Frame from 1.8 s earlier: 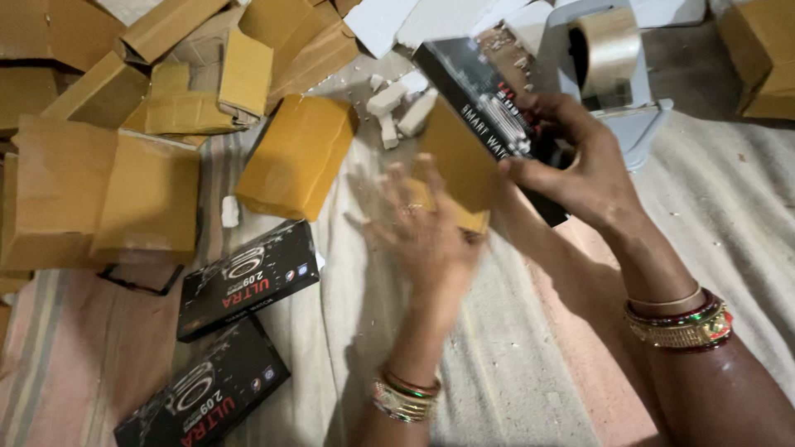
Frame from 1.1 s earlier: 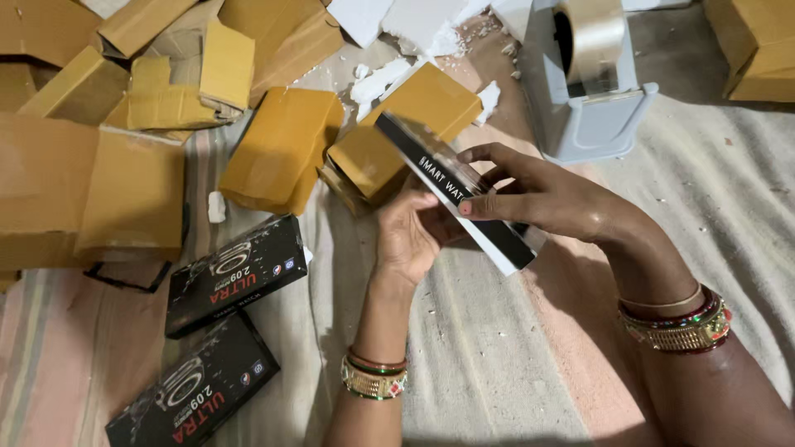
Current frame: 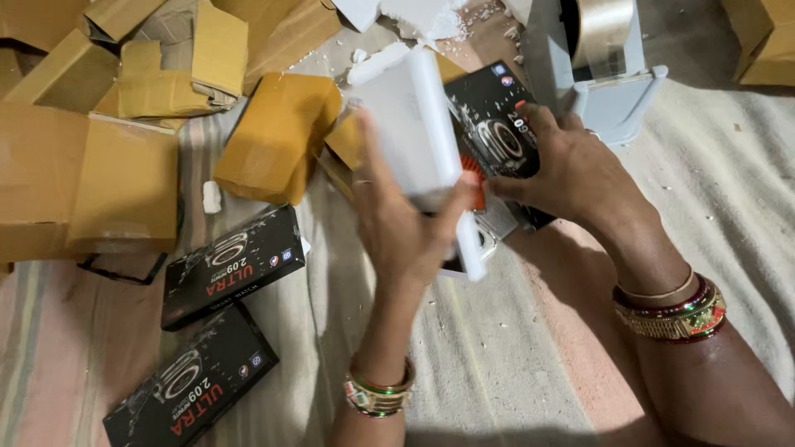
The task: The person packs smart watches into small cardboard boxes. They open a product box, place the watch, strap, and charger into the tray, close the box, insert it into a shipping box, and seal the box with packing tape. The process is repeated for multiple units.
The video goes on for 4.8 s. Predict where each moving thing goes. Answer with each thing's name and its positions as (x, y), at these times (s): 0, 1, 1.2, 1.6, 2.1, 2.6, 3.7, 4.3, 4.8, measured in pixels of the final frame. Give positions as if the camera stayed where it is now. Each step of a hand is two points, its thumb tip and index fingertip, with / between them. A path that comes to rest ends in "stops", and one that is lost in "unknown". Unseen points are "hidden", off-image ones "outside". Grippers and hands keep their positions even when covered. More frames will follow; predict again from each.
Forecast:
black smart watch box lid: (503, 139) (472, 136) stops
white box tray: (416, 143) (335, 179) (357, 181) (366, 180) (368, 180) (368, 180) (324, 179) (322, 180) (314, 177)
smart watch body: hidden (467, 220) (470, 168) (510, 144) (535, 143) (474, 190) (386, 203) (386, 204) (378, 198)
short orange buckle strap: (473, 181) (473, 181) (473, 181) (473, 181) (473, 181) (473, 181) (473, 181) (456, 173) (446, 219)
left hand: (466, 183)/(357, 124) (294, 181)/(350, 126) (314, 184)/(372, 132) (324, 179)/(379, 130) (327, 181)/(382, 131) (320, 182)/(377, 131) (281, 198)/(320, 125) (277, 198)/(315, 130) (269, 195)/(306, 127)
right hand: (493, 190)/(531, 108) (456, 260)/(435, 222) (479, 153)/(444, 137) (585, 62)/(471, 106) (618, 67)/(488, 87) (473, 174)/(458, 172) (466, 181)/(465, 169) (470, 206)/(465, 199) (461, 194)/(459, 183)

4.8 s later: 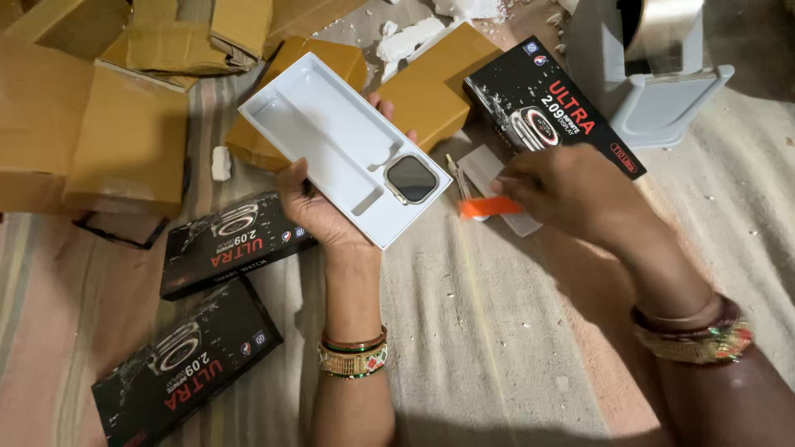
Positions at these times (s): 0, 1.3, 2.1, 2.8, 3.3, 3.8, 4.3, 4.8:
white box tray: (345, 149) (345, 151) (451, 174) (365, 153) (384, 154) (446, 164) (461, 169) (462, 152)
smart watch body: (411, 179) (413, 181) (511, 226) (431, 186) (448, 192) (504, 226) (518, 223) (493, 208)
long orange strap: hidden (527, 155) (477, 123) (345, 162) (363, 161) (433, 171) (445, 175) (428, 122)
short orange buckle strap: (491, 206) (491, 200) (491, 200) (491, 200) (526, 160) (496, 137) (466, 140) (441, 156)
left hand: (299, 164)/(340, 94) (300, 166)/(344, 95) (414, 164)/(443, 138) (318, 162)/(367, 89) (341, 163)/(386, 93) (408, 164)/(427, 141) (422, 167)/(450, 135) (425, 163)/(459, 134)
right hand: (498, 182)/(495, 171) (540, 159)/(560, 122) (507, 157)/(507, 129) (528, 159)/(528, 148) (547, 167)/(551, 161) (500, 174)/(502, 164) (506, 153)/(522, 138) (454, 209)/(452, 184)

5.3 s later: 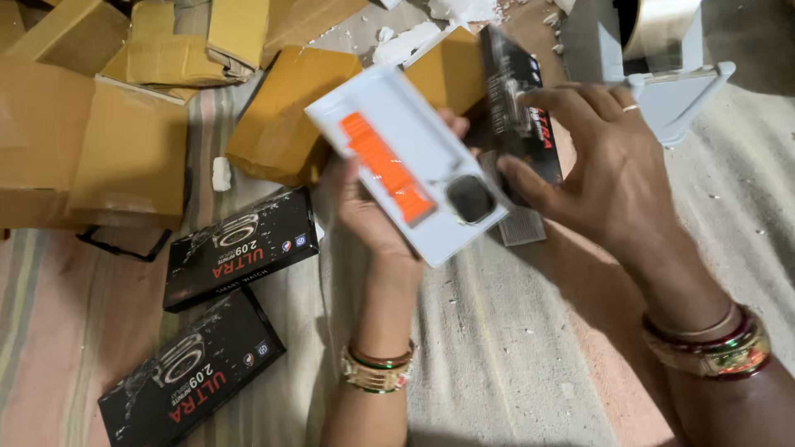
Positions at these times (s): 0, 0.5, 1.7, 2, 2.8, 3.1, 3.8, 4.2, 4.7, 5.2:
black smart watch box lid: (522, 112) (534, 72) (533, 57) (533, 57) (533, 57) (533, 57) (522, 55) (403, 120) (381, 156) (393, 155)
white box tray: (407, 161) (370, 161) (384, 165) (435, 170) (396, 165) (441, 171) (399, 165) (366, 172) (361, 194) hidden
smart watch body: (470, 197) (434, 186) (445, 197) (497, 227) (457, 198) hidden hidden hidden hidden hidden
long orange strap: (366, 145) (330, 153) (343, 148) (407, 145) (356, 151) (415, 149) (358, 155) (343, 156) hidden hidden
short orange buckle strap: (400, 186) (365, 188) (377, 191) (430, 194) (389, 191) (441, 196) (394, 192) (386, 188) hidden hidden
white charger cable: (478, 215) (478, 215) (502, 142) (457, 152) (421, 154) (463, 122) (402, 117) hidden hidden hidden
white paper leaflet: (522, 225) (522, 225) (522, 225) (520, 195) (516, 125) (460, 149) (425, 174) (383, 160) hidden hidden
left hand: (354, 157)/(411, 103) (312, 165)/(362, 105) (332, 165)/(386, 107) (389, 158)/(418, 131) (345, 165)/(394, 107) (404, 165)/(439, 121) (341, 170)/(391, 109) (336, 167)/(357, 121) (315, 164)/(350, 114) (346, 153)/(366, 123)
right hand: (512, 169)/(528, 108) (560, 149)/(572, 89) (515, 168)/(523, 142) (478, 178)/(489, 157) (545, 141)/(544, 138) (486, 161)/(492, 151) (490, 121)/(547, 74) (463, 211)/(457, 130) (441, 250)/(415, 165) (464, 174)/(490, 130)

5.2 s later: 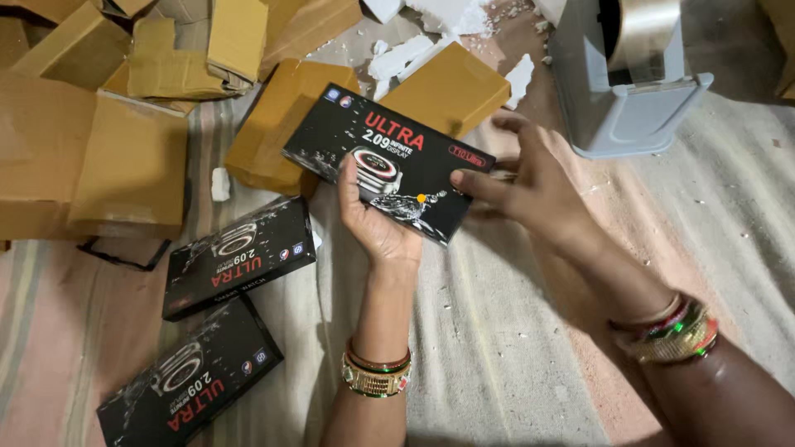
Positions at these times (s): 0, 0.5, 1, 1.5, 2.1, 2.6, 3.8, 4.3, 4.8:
black smart watch box lid: (389, 161) (575, 35) (608, 32) (608, 39) (587, 26) (678, 5) (649, 93) (620, 109) (611, 94)
brown cardboard shipping box: (445, 94) (434, 114) (444, 113) (454, 117) (572, 76) (511, 207) (398, 263) (434, 223) (477, 216)
left hand: (344, 160)/(363, 132) (381, 156)/(338, 144) (396, 195)/(365, 162) (403, 162)/(380, 169) (445, 115)/(432, 98) (408, 82)/(402, 42) (514, 157)/(403, 84) (467, 153)/(475, 97) (456, 174)/(443, 111)
right hand: (457, 178)/(482, 137) (611, 61)/(604, 48) (659, 48)/(643, 20) (654, 45)/(635, 31) (755, 4)/outside outside (786, 63)/outside (643, 104)/outside (655, 65)/outside

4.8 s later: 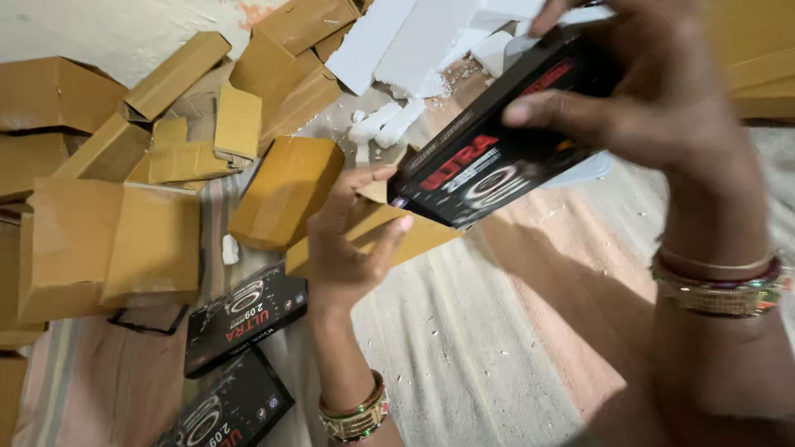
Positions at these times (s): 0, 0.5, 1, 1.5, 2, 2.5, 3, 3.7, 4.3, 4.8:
black smart watch box lid: (497, 143) (330, 159) (389, 176) (388, 188) hidden hidden hidden hidden hidden hidden
brown cardboard shipping box: (385, 236) (354, 192) (395, 212) (392, 215) (389, 219) (391, 215) (400, 216) (392, 220) stops
left hand: (405, 215)/(385, 168) (313, 193)/(259, 170) (320, 195)/(314, 161) (331, 193)/(318, 166) (348, 203)/(327, 184) (388, 200)/(345, 193) (377, 203)/(344, 200) (353, 212)/(342, 200) (359, 210)/(337, 196) (367, 208)/(338, 197)
right hand: (517, 120)/(543, 48) (417, 154)/(412, 84) (416, 149)/(397, 109) (409, 149)/(378, 145) (391, 174)/(372, 166) (421, 207)/(395, 165) (575, 108)/(594, 117) (597, 117)/(596, 119) (585, 115)/(600, 133) (582, 137)/(579, 150)

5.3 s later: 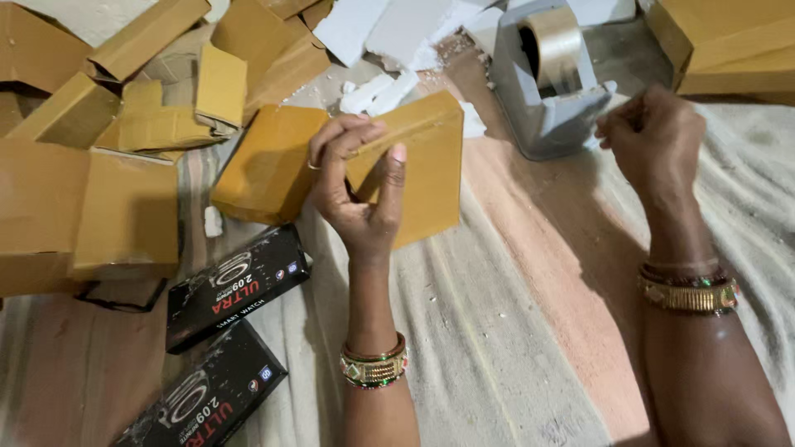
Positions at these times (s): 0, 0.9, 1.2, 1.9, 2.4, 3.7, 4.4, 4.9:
brown cardboard shipping box: (407, 170) (401, 172) (402, 184) (447, 139) (408, 179) (406, 181) (413, 183) (678, 44)
left hand: (398, 149)/(376, 133) (390, 143)/(366, 145) (355, 137)/(341, 138) (407, 198)/(383, 173) (391, 182)/(338, 171) (336, 163)/(337, 164) (319, 161)/(338, 162) (294, 158)/(322, 145)
right hand: (609, 113)/(613, 114) (415, 151)/(487, 28) (401, 172)/(390, 145) (497, 100)/(508, 86) (427, 181)/(442, 125) (427, 214)/(419, 169) (456, 154)/(476, 125) (603, 57)/(607, 47)

